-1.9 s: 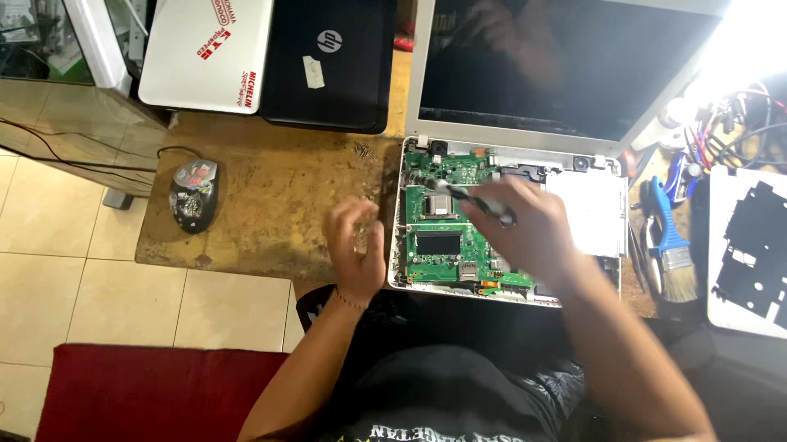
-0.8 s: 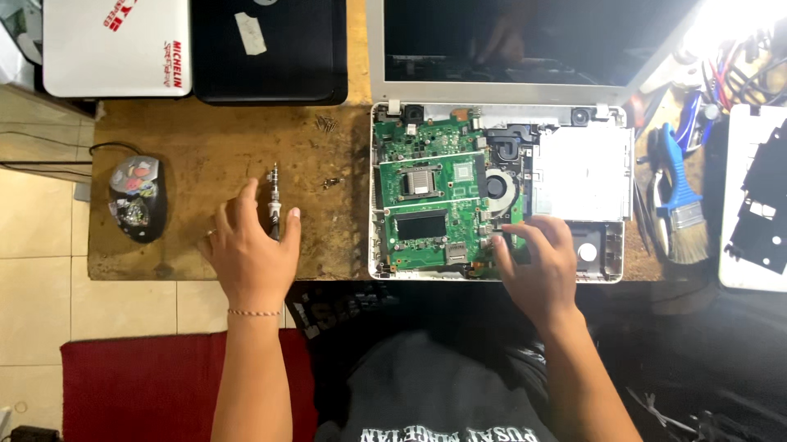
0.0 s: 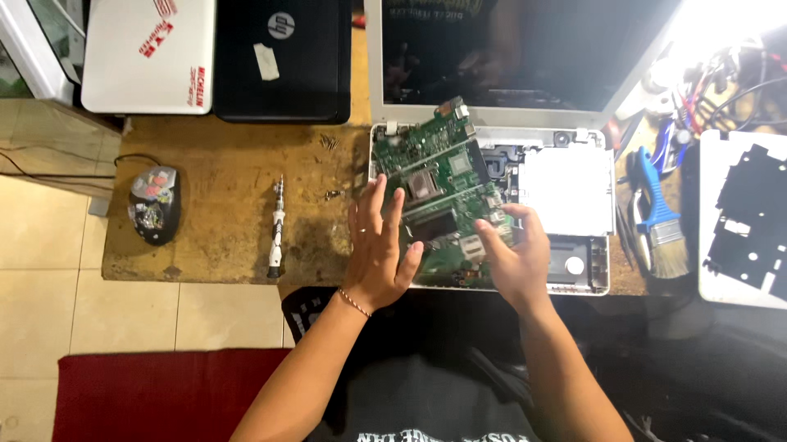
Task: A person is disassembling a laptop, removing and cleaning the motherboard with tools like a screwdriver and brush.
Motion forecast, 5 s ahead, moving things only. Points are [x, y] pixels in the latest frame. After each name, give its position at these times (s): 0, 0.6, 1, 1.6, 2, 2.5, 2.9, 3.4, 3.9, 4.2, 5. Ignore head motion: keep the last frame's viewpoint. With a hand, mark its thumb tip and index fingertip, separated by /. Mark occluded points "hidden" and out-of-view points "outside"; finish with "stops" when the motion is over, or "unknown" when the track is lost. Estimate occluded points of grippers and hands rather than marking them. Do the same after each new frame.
green laptop motherboard: [438, 194] [546, 120] [495, 145] [507, 139] [478, 166] [491, 156] [452, 173] [429, 183] [444, 185] [441, 184] [448, 192]
white toothbrush: [639, 227] [639, 227] [639, 227] [639, 227] [639, 227] [639, 227] [639, 227] [636, 211] [630, 200] [625, 199] [617, 214]
left hand: [419, 243]/[403, 188] [418, 243]/[421, 200] [448, 175]/[434, 140] [434, 161]/[441, 147] [375, 189]/[417, 179] [362, 170]/[450, 157] [413, 205]/[407, 192] [397, 217]/[394, 206] [418, 213]/[417, 205] [413, 214]/[421, 206] [401, 210]/[408, 200]
right hand: [480, 222]/[503, 208] [563, 191]/[584, 181] [534, 199]/[558, 186] [554, 212]/[563, 228] [516, 228]/[529, 224] [532, 211]/[566, 190] [537, 215]/[535, 205] [629, 227]/[636, 222] [638, 211]/[641, 213] [633, 210]/[640, 213] [594, 227]/[604, 223]

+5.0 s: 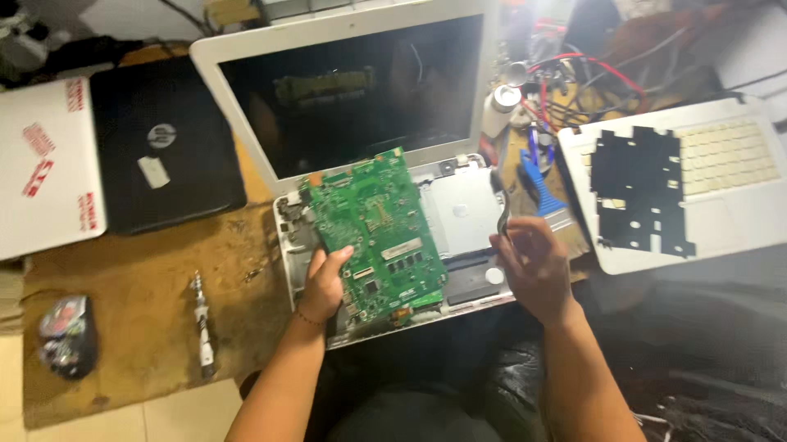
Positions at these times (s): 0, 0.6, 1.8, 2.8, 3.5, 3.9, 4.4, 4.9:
green laptop motherboard: [375, 233] [395, 246] [401, 254] [398, 250] [392, 251] [390, 246] stops
white toothbrush: [505, 221] [444, 231] [438, 242] [444, 220] [433, 240] [427, 233] [421, 236] [424, 214]
left hand: [334, 263]/[339, 251] [359, 259]/[357, 231] [355, 255]/[354, 224] [359, 256]/[346, 219] [347, 252]/[349, 219] stops
right hand: [490, 237]/[498, 231] [463, 249]/[442, 232] [473, 252]/[449, 243] [475, 238]/[449, 225] [468, 256]/[441, 240] [461, 251]/[439, 236] [453, 251]/[428, 236] [458, 231]/[434, 216]

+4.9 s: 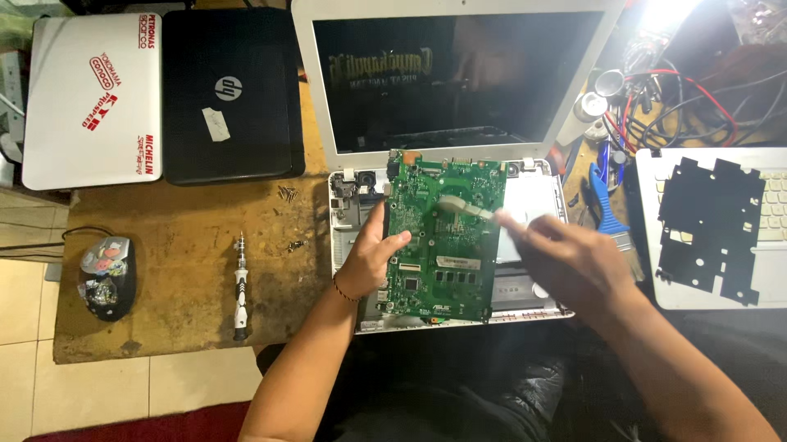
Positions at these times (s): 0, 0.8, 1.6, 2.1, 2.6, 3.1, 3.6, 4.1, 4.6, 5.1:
green laptop motherboard: [443, 238] [444, 243] [446, 238] [447, 237] [439, 237] [438, 239] [436, 235] [437, 233] [413, 223] [414, 226]
white toothbrush: [489, 215] [472, 224] [478, 197] [479, 175] [486, 238] [484, 249] [481, 236] [487, 221] [651, 211] [590, 230]
metal tweezers: [582, 227] [582, 227] [582, 227] [582, 227] [582, 227] [582, 227] [582, 227] [582, 227] [582, 227] [612, 231]
left hand: [398, 240]/[404, 202] [400, 239]/[403, 202] [403, 234]/[409, 203] [403, 237]/[407, 204] [401, 234]/[401, 193] [398, 235]/[404, 197] [396, 238]/[394, 193] [397, 240]/[394, 196] [368, 249]/[367, 210] [376, 246]/[380, 215]
right hand: [524, 239]/[501, 220] [508, 251]/[480, 226] [514, 222]/[489, 199] [522, 204]/[497, 176] [511, 257]/[495, 242] [512, 262]/[493, 249] [509, 253]/[488, 237] [511, 241]/[495, 228] [641, 228]/[646, 209] [573, 240]/[587, 255]

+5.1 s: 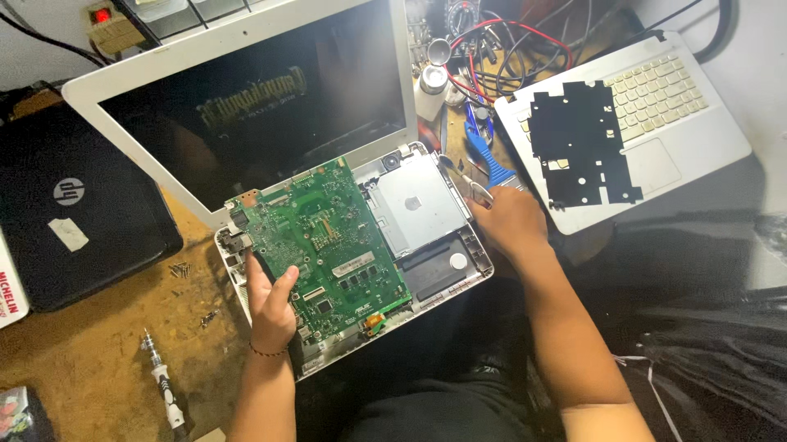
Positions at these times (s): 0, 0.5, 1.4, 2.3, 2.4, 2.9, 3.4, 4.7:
metal tweezers: [488, 186] [513, 178] [532, 135] [425, 237] [410, 249] [360, 263] [357, 274] [345, 272]
left hand: [291, 282]/[279, 252] [291, 284]/[273, 250] [300, 265]/[284, 233] [307, 277]/[297, 254] [300, 276]/[282, 242] [290, 276]/[274, 235] [286, 275]/[268, 234] [283, 272]/[265, 235]
right hand: [468, 203]/[488, 211] [500, 183]/[506, 181] [509, 162]/[512, 136] [395, 238]/[393, 230] [369, 247]/[378, 243] [323, 251]/[326, 256] [315, 258]/[325, 264] [313, 256]/[319, 258]

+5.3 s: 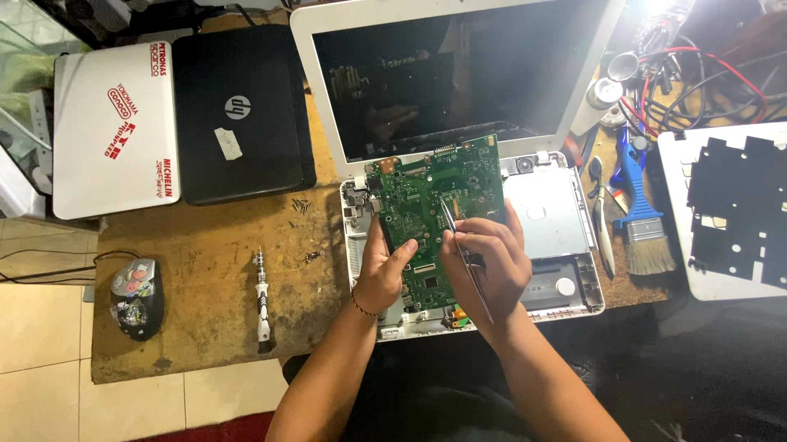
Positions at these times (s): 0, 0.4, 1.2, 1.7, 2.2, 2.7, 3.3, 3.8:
left hand: [408, 238]/[401, 200] [412, 237]/[403, 200] [418, 240]/[414, 213] [408, 240]/[402, 207] stops

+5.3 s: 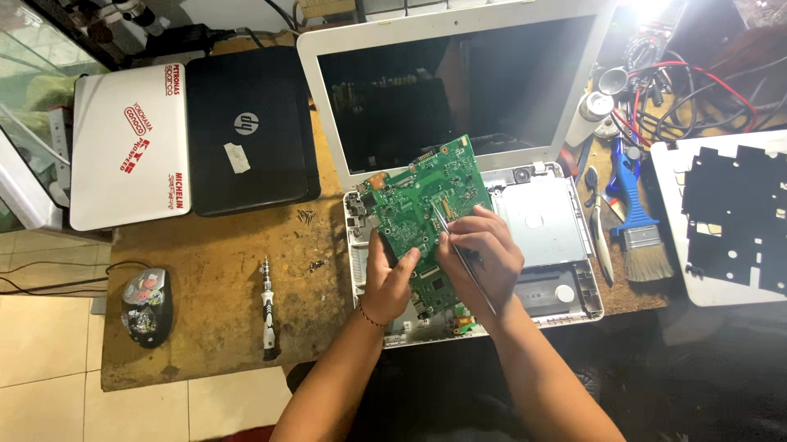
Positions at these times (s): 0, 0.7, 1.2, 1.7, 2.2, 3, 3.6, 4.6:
green laptop motherboard: [439, 227] [447, 250] [450, 262] [470, 260] [476, 256] [475, 259] stops
metal tweezers: [464, 258] [555, 241] [609, 238] [574, 231] [562, 252] [557, 249] [629, 204] [613, 236]
left hand: [409, 250]/[400, 225] [407, 264]/[392, 218] [405, 265]/[399, 225] [435, 263]/[438, 227] [442, 263]/[449, 230] stops
right hand: [439, 234]/[447, 241] [581, 234]/[551, 228] [569, 225]/[578, 212] [532, 225]/[545, 207] [515, 241]/[528, 240] [516, 238]/[529, 240] [634, 204]/[635, 233] [634, 212]/[666, 218]

